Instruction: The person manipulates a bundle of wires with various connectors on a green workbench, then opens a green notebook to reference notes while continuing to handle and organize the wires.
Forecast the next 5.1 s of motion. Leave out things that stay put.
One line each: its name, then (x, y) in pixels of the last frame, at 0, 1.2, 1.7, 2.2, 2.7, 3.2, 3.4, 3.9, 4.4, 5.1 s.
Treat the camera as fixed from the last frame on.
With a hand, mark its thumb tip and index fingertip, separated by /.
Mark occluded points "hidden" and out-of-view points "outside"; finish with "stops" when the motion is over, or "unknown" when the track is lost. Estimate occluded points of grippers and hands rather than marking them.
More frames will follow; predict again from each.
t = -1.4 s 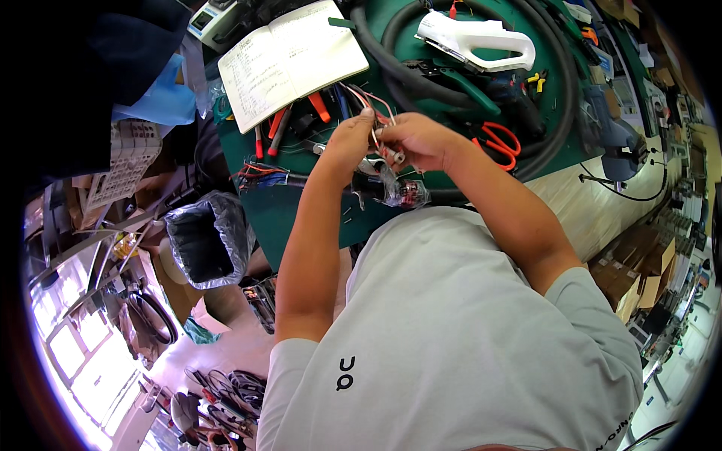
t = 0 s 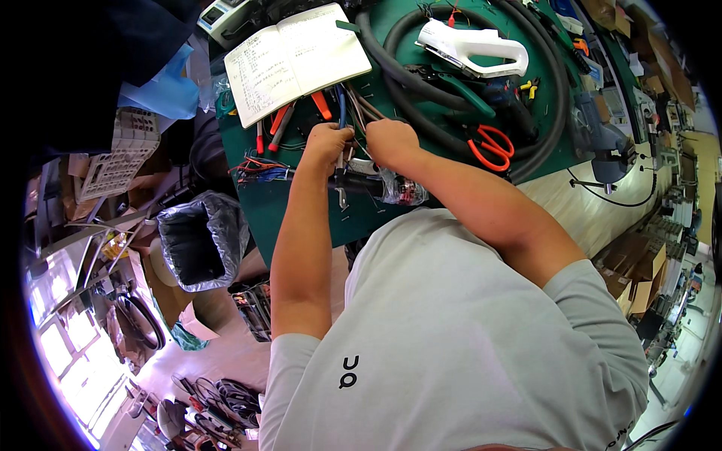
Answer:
multicolored wire bundle with terminals: (357, 122) (358, 124) (372, 106) (378, 118) (376, 116) (377, 108) (378, 105) (385, 110) (383, 111) (378, 112)
left hand: (354, 130)/(354, 134) (350, 120)/(358, 130) (340, 116)/(355, 124) (372, 115)/(377, 114) (367, 116)/(380, 121) (336, 119)/(339, 124) (326, 116)/(334, 122) (360, 127)/(362, 135) (375, 122)/(368, 132) (382, 117)/(379, 131)
right hand: (378, 147)/(377, 142) (355, 132)/(355, 138) (385, 121)/(387, 128) (383, 124)/(382, 137) (383, 126)/(382, 140) (402, 111)/(397, 121) (408, 98)/(403, 113) (409, 115)/(410, 126) (411, 132)/(417, 119) (390, 127)/(396, 134)

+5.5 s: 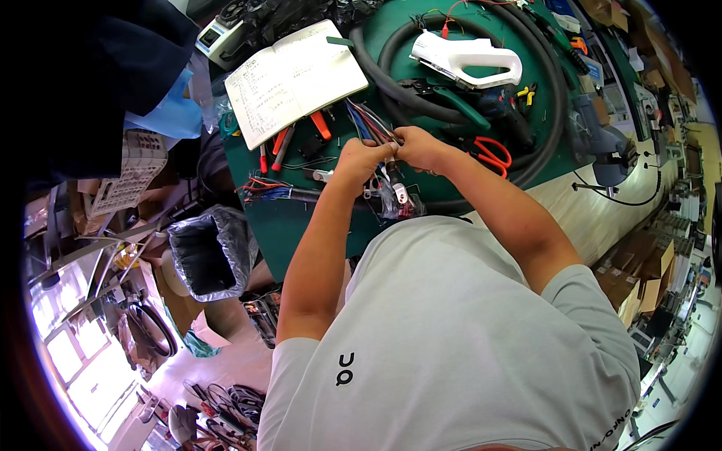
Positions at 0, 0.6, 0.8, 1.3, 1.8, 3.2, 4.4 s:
multicolored wire bundle with terminals: (378, 133) (359, 135) (355, 125) (360, 129) (377, 119) (395, 159) (396, 91)
left hand: (392, 145)/(387, 155) (360, 136)/(359, 147) (352, 143)/(350, 152) (360, 143)/(363, 154) (366, 126)/(375, 140) (385, 144)/(397, 120) (392, 104)/(392, 114)
right hand: (388, 153)/(390, 154) (379, 164)/(388, 167) (396, 132)/(399, 138) (364, 136)/(370, 150) (401, 119)/(402, 135) (391, 148)/(397, 157) (391, 79)/(386, 87)

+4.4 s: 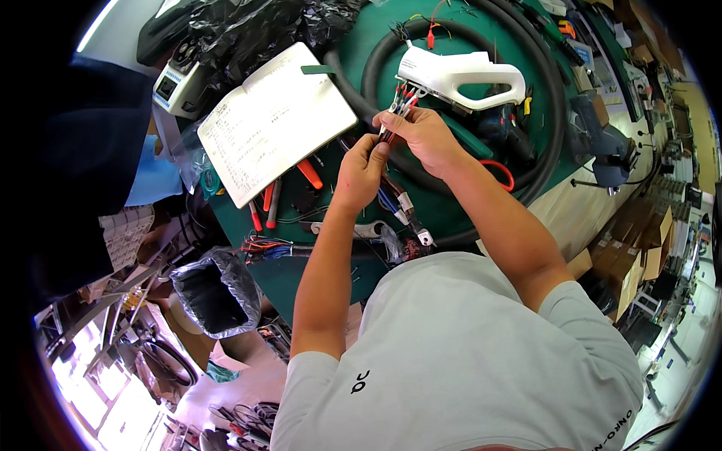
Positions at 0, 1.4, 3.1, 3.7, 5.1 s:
multicolored wire bundle with terminals: (389, 126) (384, 127) (389, 138) (386, 149) (402, 186)
left hand: (387, 142)/(387, 150) (376, 139)/(382, 150) (390, 152)/(388, 153) (390, 155)/(387, 157) (401, 187)/(404, 172)
right hand: (383, 116)/(378, 123) (404, 120)/(397, 118) (407, 143)/(406, 138) (415, 154)/(405, 149) (427, 163)/(409, 168)

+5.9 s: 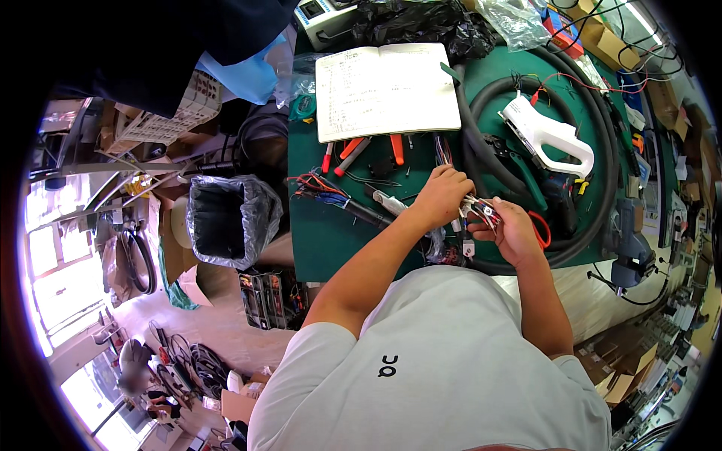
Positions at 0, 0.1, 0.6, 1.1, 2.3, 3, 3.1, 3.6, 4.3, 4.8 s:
multicolored wire bundle with terminals: (472, 205) (472, 205) (470, 206) (454, 178) (442, 138) (440, 146) (438, 147) (424, 160) (440, 189) (443, 193)
left hand: (463, 201)/(470, 194) (462, 202)/(470, 194) (461, 201)/(469, 193) (458, 180)/(464, 170) (453, 144)/(462, 148) (453, 154)/(462, 154) (452, 152)/(460, 153) (433, 158)/(430, 156) (442, 225)/(445, 200) (419, 199)/(420, 200)
right hand: (498, 197)/(477, 203) (497, 197)/(476, 203) (494, 199)/(474, 204) (505, 192)/(487, 190) (462, 136)/(458, 136) (471, 151)/(468, 148) (473, 151)/(470, 147) (451, 157)/(454, 154) (451, 196)/(439, 208) (445, 196)/(434, 203)

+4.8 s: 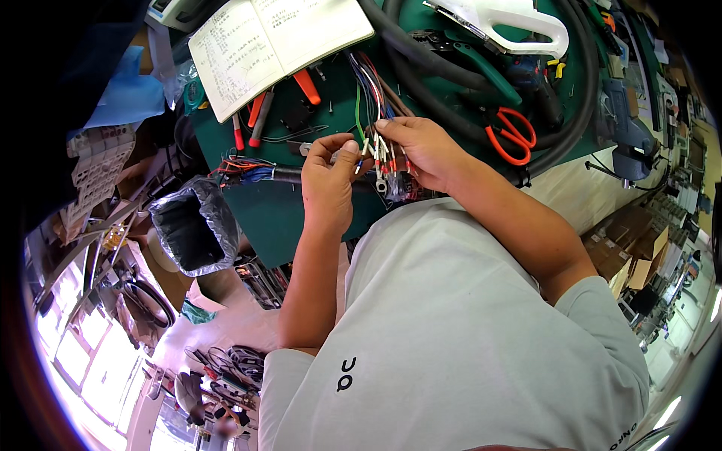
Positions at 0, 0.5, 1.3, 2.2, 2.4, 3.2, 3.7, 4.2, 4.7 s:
multicolored wire bundle with terminals: (378, 118) (382, 115) (388, 116) (390, 117) (391, 118) (394, 116) (401, 112) stops
left hand: (348, 138)/(353, 137) (369, 140)/(379, 149) (375, 131)/(386, 135) (379, 128)/(377, 133) (377, 128)/(375, 131) (377, 131)/(382, 135) (390, 125)/(393, 131) (391, 122)/(399, 131) (401, 116)/(407, 129)
right hand: (381, 121)/(372, 134) (389, 122)/(385, 139) (396, 129)/(390, 137) (396, 133)/(392, 141) (394, 132)/(390, 141) (399, 130)/(393, 138) (411, 127)/(412, 136) (418, 121)/(413, 139) (416, 122)/(410, 142)

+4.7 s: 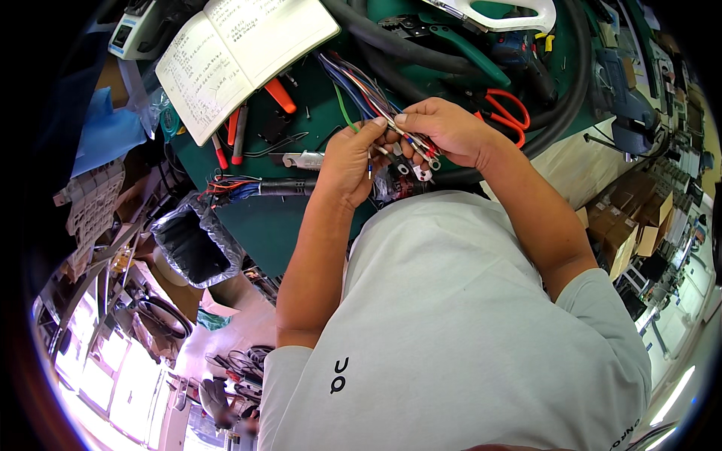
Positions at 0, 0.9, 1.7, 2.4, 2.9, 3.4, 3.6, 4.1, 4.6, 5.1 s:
multicolored wire bundle with terminals: (379, 110) (377, 112) (374, 112) (365, 104) (370, 102) (365, 101) stops
left hand: (381, 114)/(389, 126) (379, 124)/(383, 128) (385, 122)/(386, 133) (374, 124)/(373, 135) (376, 127)/(382, 127) (373, 122)/(381, 127) (368, 122)/(380, 127) (369, 125)/(377, 128) stops
right hand: (397, 118)/(393, 140) (391, 130)/(397, 142) (391, 132)/(400, 145) (398, 125)/(400, 140) stops

